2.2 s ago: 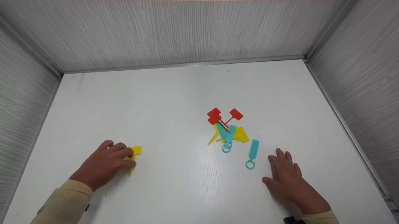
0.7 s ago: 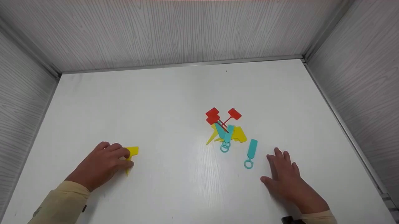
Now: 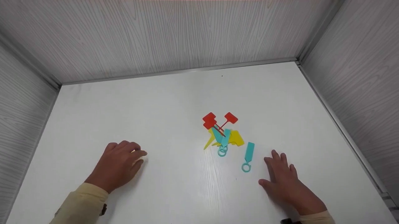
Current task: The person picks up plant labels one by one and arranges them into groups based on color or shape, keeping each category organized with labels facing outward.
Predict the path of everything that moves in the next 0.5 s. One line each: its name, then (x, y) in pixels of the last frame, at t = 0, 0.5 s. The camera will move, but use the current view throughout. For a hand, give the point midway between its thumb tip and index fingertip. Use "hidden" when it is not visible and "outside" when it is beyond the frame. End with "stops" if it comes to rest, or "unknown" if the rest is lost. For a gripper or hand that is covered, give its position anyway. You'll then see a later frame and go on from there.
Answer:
left hand: (141, 155) (181, 146)

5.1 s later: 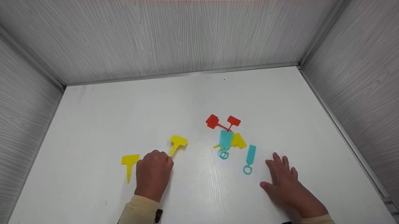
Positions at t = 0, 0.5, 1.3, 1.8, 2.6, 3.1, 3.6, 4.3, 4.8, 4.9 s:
yellow T-shaped plant label: (177, 144) (167, 150) (155, 156) (151, 160) stops
left hand: (165, 156) (156, 162) (147, 170) (144, 177) (144, 180) (143, 180) stops

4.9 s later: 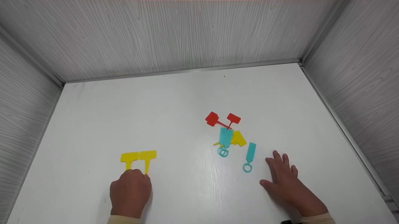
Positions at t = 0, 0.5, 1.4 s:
left hand: (140, 177) (157, 162) (194, 147)

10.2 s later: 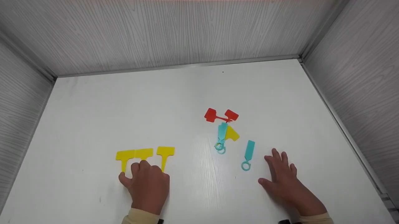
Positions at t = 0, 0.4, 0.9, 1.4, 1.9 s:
left hand: (157, 176) (157, 177) (157, 177) (157, 177) (167, 165)

